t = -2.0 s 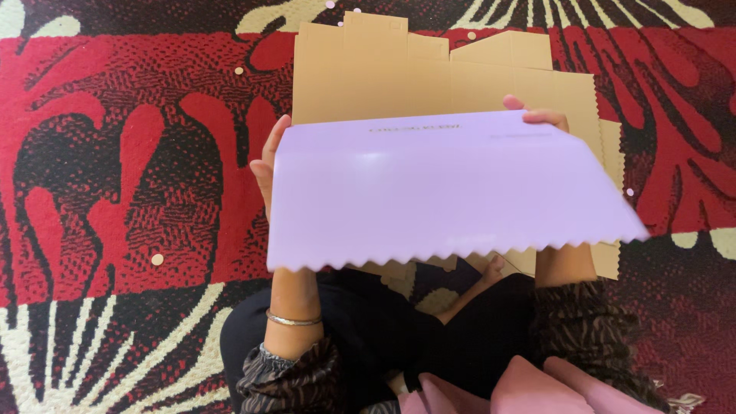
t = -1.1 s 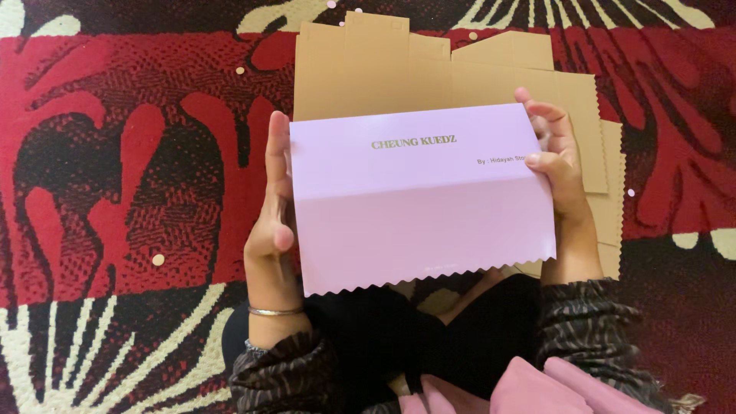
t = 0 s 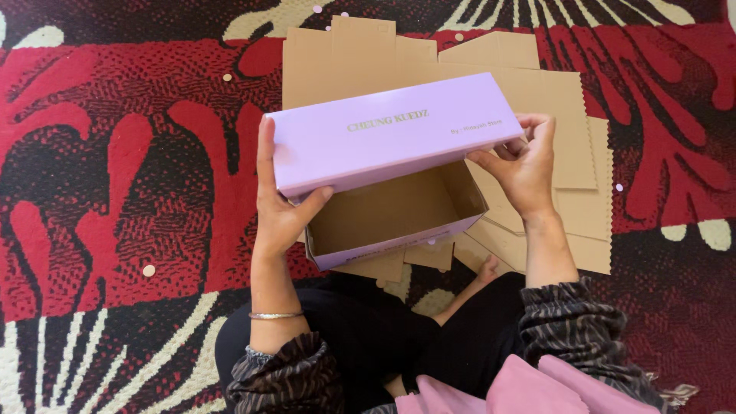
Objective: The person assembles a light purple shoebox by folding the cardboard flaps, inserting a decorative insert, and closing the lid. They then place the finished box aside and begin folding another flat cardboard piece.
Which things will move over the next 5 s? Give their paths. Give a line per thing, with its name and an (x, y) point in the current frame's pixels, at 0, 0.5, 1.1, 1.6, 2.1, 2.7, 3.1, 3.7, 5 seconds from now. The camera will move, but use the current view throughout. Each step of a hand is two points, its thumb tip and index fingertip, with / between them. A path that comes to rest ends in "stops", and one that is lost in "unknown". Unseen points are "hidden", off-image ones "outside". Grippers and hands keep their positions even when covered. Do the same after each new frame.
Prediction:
light purple cardboard shoebox: (393, 170) (394, 171) (382, 174) (360, 204) (349, 209) (352, 218) (356, 219) (360, 219) (366, 215)
left hand: (331, 191)/(269, 120) (331, 180)/(286, 141) (319, 179)/(273, 149) (286, 190)/(225, 146) (429, 225)/(437, 174) (409, 227)/(418, 167) (420, 231)/(431, 179) (439, 191)/(444, 177) (388, 179)/(395, 154)
right hand: (472, 152)/(512, 121) (475, 156)/(508, 101) (470, 157)/(479, 123) (441, 217)/(460, 128) (423, 217)/(449, 136) (443, 228)/(443, 147) (444, 227)/(441, 146) (431, 219)/(445, 157) (449, 199)/(427, 164)

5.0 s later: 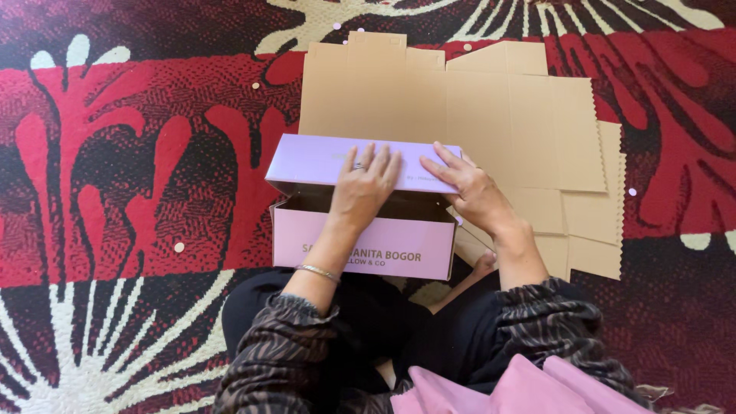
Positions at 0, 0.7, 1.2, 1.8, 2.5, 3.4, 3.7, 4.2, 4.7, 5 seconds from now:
light purple cardboard shoebox: (366, 205) (357, 208) (351, 192) (354, 206) (327, 185) (319, 175) (319, 173) (325, 176) stops
left hand: (387, 172)/(393, 150) (337, 188)/(350, 163) (330, 182)/(346, 158) (333, 205)/(350, 177) (303, 149)/(320, 121) (299, 143)/(309, 110) (294, 137)/(305, 99) (305, 134)/(315, 101) (310, 141)/(321, 111) (306, 141)/(315, 110)
right hand: (444, 193)/(422, 158) (434, 235)/(453, 166) (434, 208)/(441, 192) (451, 202)/(445, 199) (427, 225)/(434, 192) (421, 225)/(425, 191) (422, 229)/(426, 198) (419, 238)/(430, 201) (436, 219)/(431, 165) (436, 227)/(425, 170)

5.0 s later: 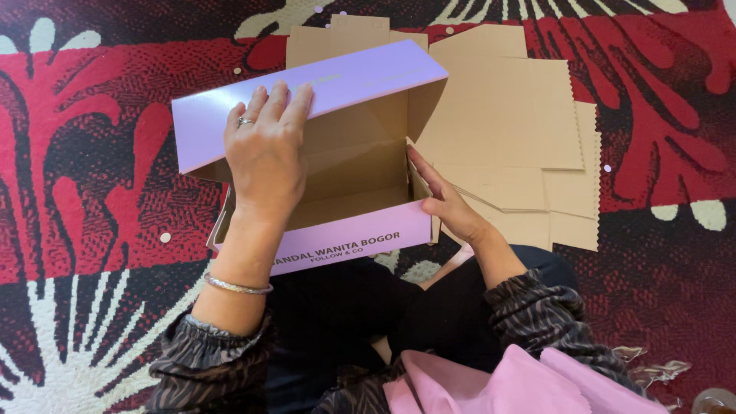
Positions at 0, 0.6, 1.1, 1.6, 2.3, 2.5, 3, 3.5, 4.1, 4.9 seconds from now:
light purple cardboard shoebox: (317, 161) (338, 196) (333, 203) (337, 202) (343, 195) (346, 195) (340, 198) (345, 187) (337, 180) (330, 173)
left hand: (297, 119)/(305, 87) (336, 199)/(347, 171) (327, 216)/(340, 189) (319, 223)/(317, 189) (276, 215)/(251, 205) (280, 214)/(256, 204) (263, 209)/(235, 206) (230, 185)/(269, 177) (235, 186)/(267, 177) (276, 192)/(259, 188)
right hand: (427, 203)/(413, 150) (423, 185)/(419, 179) (430, 206)/(423, 184) (397, 231)/(403, 159) (406, 230)/(412, 154) (408, 231)/(413, 154) (402, 237)/(396, 175) (407, 221)/(398, 177) (403, 207)/(392, 185) (393, 217)/(383, 178)

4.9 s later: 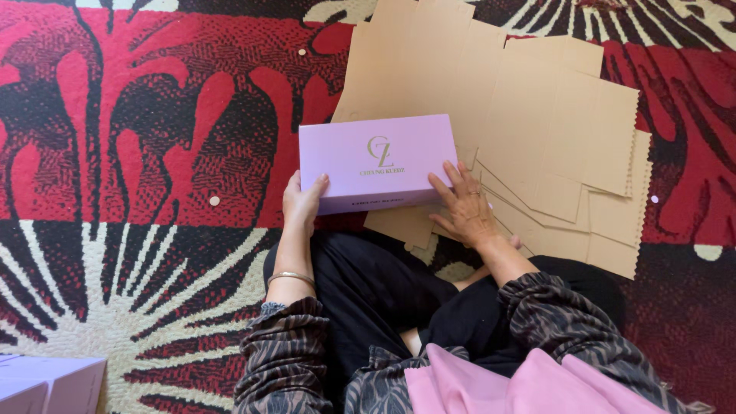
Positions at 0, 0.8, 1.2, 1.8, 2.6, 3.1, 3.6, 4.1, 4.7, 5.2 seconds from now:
light purple cardboard shoebox: (379, 163) (376, 162) (374, 162) (408, 158) (430, 186) (418, 208) (419, 220) (420, 226) (418, 204) (417, 162)
left hand: (326, 174)/(308, 169) (331, 171)/(299, 156) (312, 148)/(307, 153) (290, 189)/(304, 153) (303, 195)/(329, 147) (298, 176)/(329, 180) (304, 185)/(343, 182) (306, 181)/(340, 186) (328, 147)/(356, 162) (299, 146)/(305, 150)
right hand: (433, 216)/(431, 176) (436, 191)/(442, 160) (441, 160)/(443, 145) (518, 155)/(494, 143) (567, 155)/(524, 124) (551, 158)/(509, 162) (576, 151)/(512, 182) (549, 156)/(524, 189) (546, 139)/(487, 149) (526, 138)/(504, 147)

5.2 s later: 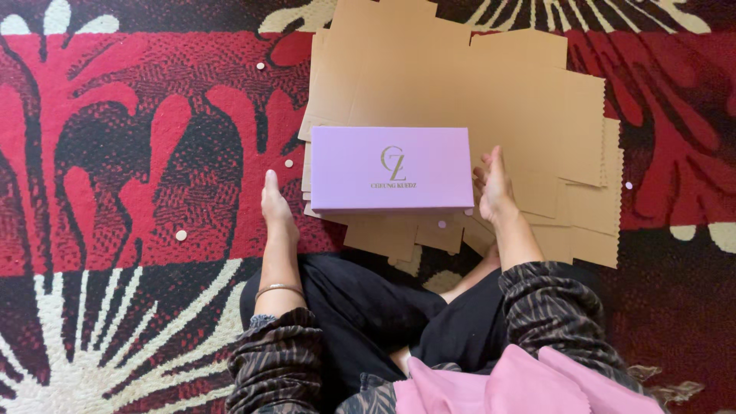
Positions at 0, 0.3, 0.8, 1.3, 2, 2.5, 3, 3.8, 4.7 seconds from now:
light purple cardboard shoebox: (392, 170) (384, 171) (388, 163) (390, 160) (382, 156) (381, 155) (385, 185) (390, 198) (392, 192)
left hand: (266, 167)/(275, 169) (306, 168)/(310, 170) (288, 170)/(319, 177) (276, 176)/(316, 176) (326, 183)/(305, 161) (332, 185)/(287, 149) (327, 185)/(286, 158) (333, 192)/(302, 152) (346, 232)/(301, 157)
right hand: (499, 139)/(479, 147) (469, 152)/(447, 169) (489, 144)/(452, 154) (500, 142)/(456, 146) (453, 167)/(460, 144) (444, 186)/(465, 137) (446, 190)/(474, 138) (450, 185)/(459, 159) (469, 175)/(468, 157)

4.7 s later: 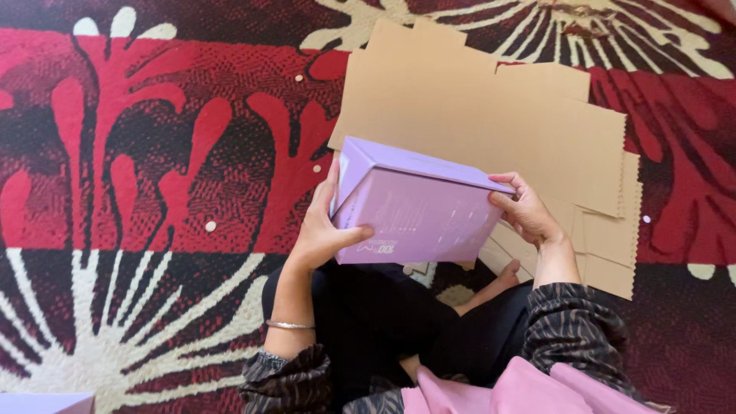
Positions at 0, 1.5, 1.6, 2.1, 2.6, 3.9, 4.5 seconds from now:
light purple cardboard shoebox: (414, 204) (488, 224) (488, 223) (474, 228) (476, 229) (460, 238) (426, 239)
left hand: (370, 236)/(334, 163) (459, 287)/(437, 201) (457, 294)/(435, 201) (515, 298)/(488, 184) (513, 279)/(500, 190) (492, 282)/(460, 191) (395, 349)/(430, 371)
right hand: (490, 194)/(489, 177) (518, 266)/(530, 191) (518, 266)/(529, 190) (508, 272)/(516, 195) (514, 212)/(513, 170) (570, 197)/(511, 157) (530, 174)/(462, 176)

